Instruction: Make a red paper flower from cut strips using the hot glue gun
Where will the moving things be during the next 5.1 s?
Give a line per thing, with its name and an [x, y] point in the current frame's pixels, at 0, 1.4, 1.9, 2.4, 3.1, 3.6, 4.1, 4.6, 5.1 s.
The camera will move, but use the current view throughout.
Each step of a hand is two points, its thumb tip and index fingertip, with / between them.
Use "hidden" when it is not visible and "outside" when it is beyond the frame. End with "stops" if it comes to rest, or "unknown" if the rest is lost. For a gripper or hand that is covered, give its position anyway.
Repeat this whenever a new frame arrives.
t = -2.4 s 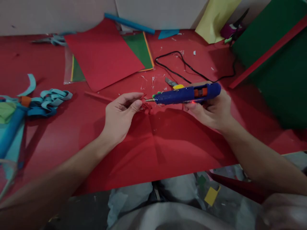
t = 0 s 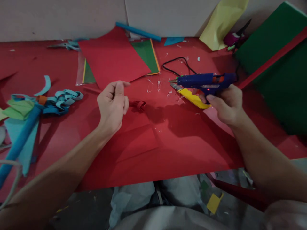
blue hot glue gun: [206, 82] [200, 87] [198, 89] [197, 91] [195, 90] [187, 86] [187, 86] [189, 82] [193, 79]
red paper flower with stem: [137, 105] [137, 105] [137, 105] [138, 103] [152, 104] [159, 105] [164, 103] [163, 99] [156, 96]
left hand: [129, 79]/[131, 88] [134, 92]/[129, 78] [138, 102]/[143, 89] [142, 113]/[139, 97] [143, 103]/[143, 102] [156, 115]/[158, 113] [156, 99]/[153, 103] [166, 99]/[167, 93] [165, 104]/[160, 83]
right hand: [205, 96]/[201, 88] [199, 100]/[194, 90] [197, 102]/[192, 94] [196, 103]/[191, 96] [193, 101]/[189, 95] [187, 99]/[186, 89] [186, 98]/[185, 89] [188, 94]/[186, 87] [191, 93]/[190, 85]

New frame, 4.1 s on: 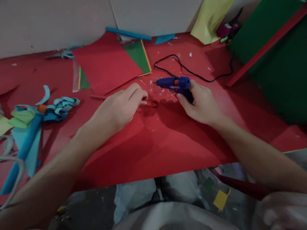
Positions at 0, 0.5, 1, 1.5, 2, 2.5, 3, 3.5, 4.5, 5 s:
blue hot glue gun: [175, 84] [178, 80] [181, 77] [181, 89] [184, 82] [170, 96] [161, 105] [161, 110] stops
red paper flower with stem: [150, 103] [152, 99] [143, 97] [134, 101] [131, 100] [129, 103] [133, 104] [139, 102] [136, 102] [136, 104]
left hand: [144, 100]/[143, 104] [156, 99]/[158, 92] [155, 104]/[149, 84] [144, 106]/[136, 88] [139, 105]/[138, 88] [138, 108]/[146, 102] [141, 109]/[146, 103] [139, 108]/[144, 91] [139, 103]/[137, 100] [140, 104]/[139, 96]
right hand: [176, 97]/[174, 87] [178, 92]/[176, 85] [179, 91]/[179, 83] [185, 101]/[181, 97] [187, 97]/[185, 90] unknown

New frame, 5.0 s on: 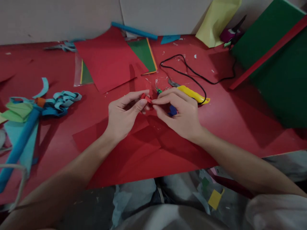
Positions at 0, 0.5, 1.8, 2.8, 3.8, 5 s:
blue hot glue gun: [172, 109] [172, 109] [172, 109] [191, 80] [183, 85] [179, 88]
red paper flower with stem: [147, 100] [148, 102] [145, 99] [147, 105] [150, 122] [150, 122]
short red paper strip: hidden hidden [147, 99] [153, 116] [148, 111] [154, 110]
left hand: [150, 101]/[148, 93] [150, 101]/[144, 98] [144, 97]/[136, 94] [149, 101]/[141, 99] [150, 104]/[145, 100] [152, 103]/[147, 101]
right hand: [158, 105]/[152, 106] [157, 109]/[153, 108] [178, 95]/[168, 91] [192, 99]/[186, 89] [186, 97]/[181, 92] [183, 100]/[179, 92]

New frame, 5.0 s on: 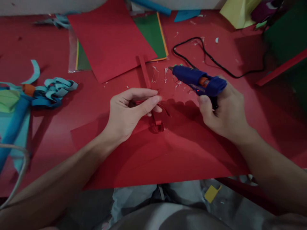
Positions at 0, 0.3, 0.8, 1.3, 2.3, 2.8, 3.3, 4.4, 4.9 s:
blue hot glue gun: [198, 80] [189, 91] [177, 102] [177, 102] [177, 102] [177, 102] [177, 102] [177, 102] [198, 77]
red paper flower with stem: [157, 123] [157, 123] [157, 123] [157, 123] [157, 123] [157, 123] [157, 123] [157, 123] [162, 135]
short red paper strip: [163, 107] [165, 108] hidden hidden hidden hidden hidden [162, 122] [162, 122]
left hand: [161, 99]/[154, 95] [159, 97]/[156, 93] [170, 110]/[170, 95] [171, 111]/[173, 96] [174, 115]/[177, 100] [179, 115]/[176, 104] [173, 114]/[177, 98] [150, 106]/[166, 105] [162, 130]/[168, 129]
right hand: [199, 96]/[195, 86] [191, 103]/[186, 87] [192, 105]/[182, 101] [183, 122]/[173, 122] [181, 115]/[179, 111] [180, 113]/[177, 118] [208, 86]/[204, 101] [188, 108]/[177, 96] [200, 92]/[195, 73]

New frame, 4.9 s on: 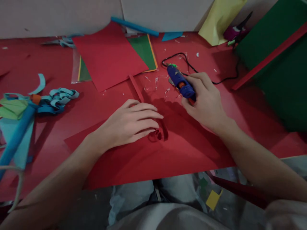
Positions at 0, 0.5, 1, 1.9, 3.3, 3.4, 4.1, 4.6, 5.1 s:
blue hot glue gun: [181, 84] [183, 85] [172, 101] stops
red paper flower with stem: [154, 133] [151, 108] [136, 87] [157, 120] [158, 105] [160, 111] [155, 109] stops
short red paper strip: [164, 129] [171, 140] [144, 105] [186, 68] [179, 104] [176, 104] [157, 105] stops
left hand: [154, 129]/[160, 128] [169, 130]/[175, 134] [143, 101]/[148, 96] [154, 119]/[167, 120] [154, 110]/[164, 88] [158, 113]/[165, 92] [157, 108]/[144, 103] [158, 108]/[145, 106] [160, 110]/[145, 108]
right hand: [185, 96]/[179, 80] [186, 97]/[178, 81] [180, 109]/[170, 88] [187, 81]/[186, 64] [168, 111]/[169, 97] [166, 110]/[173, 88] [162, 111]/[157, 112] stops

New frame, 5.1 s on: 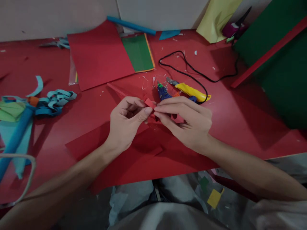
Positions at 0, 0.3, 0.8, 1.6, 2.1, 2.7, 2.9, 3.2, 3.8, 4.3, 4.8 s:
blue hot glue gun: [165, 95] [165, 95] [169, 101] [204, 100] [200, 102] [194, 105] [196, 105] [196, 104] [195, 104] [200, 102] [208, 92]
red paper flower with stem: [151, 109] [149, 108] [145, 104] [147, 107] [147, 107] [147, 108] [148, 108] [148, 109] [148, 109] [147, 107] [146, 106]
short red paper strip: [152, 105] [148, 104] [143, 99] stops
left hand: [155, 110]/[141, 108] [154, 108]/[140, 109] [144, 102]/[133, 103] [148, 105]/[136, 107] [148, 105]/[136, 108] [148, 106]/[135, 108] [149, 106]/[135, 109] [150, 106]/[135, 109] [150, 107]/[136, 109] [149, 105]/[135, 108] [146, 103]/[134, 107]
right hand: [159, 112]/[152, 115] [161, 110]/[152, 111] [179, 105]/[171, 98] [189, 115]/[186, 109] unknown

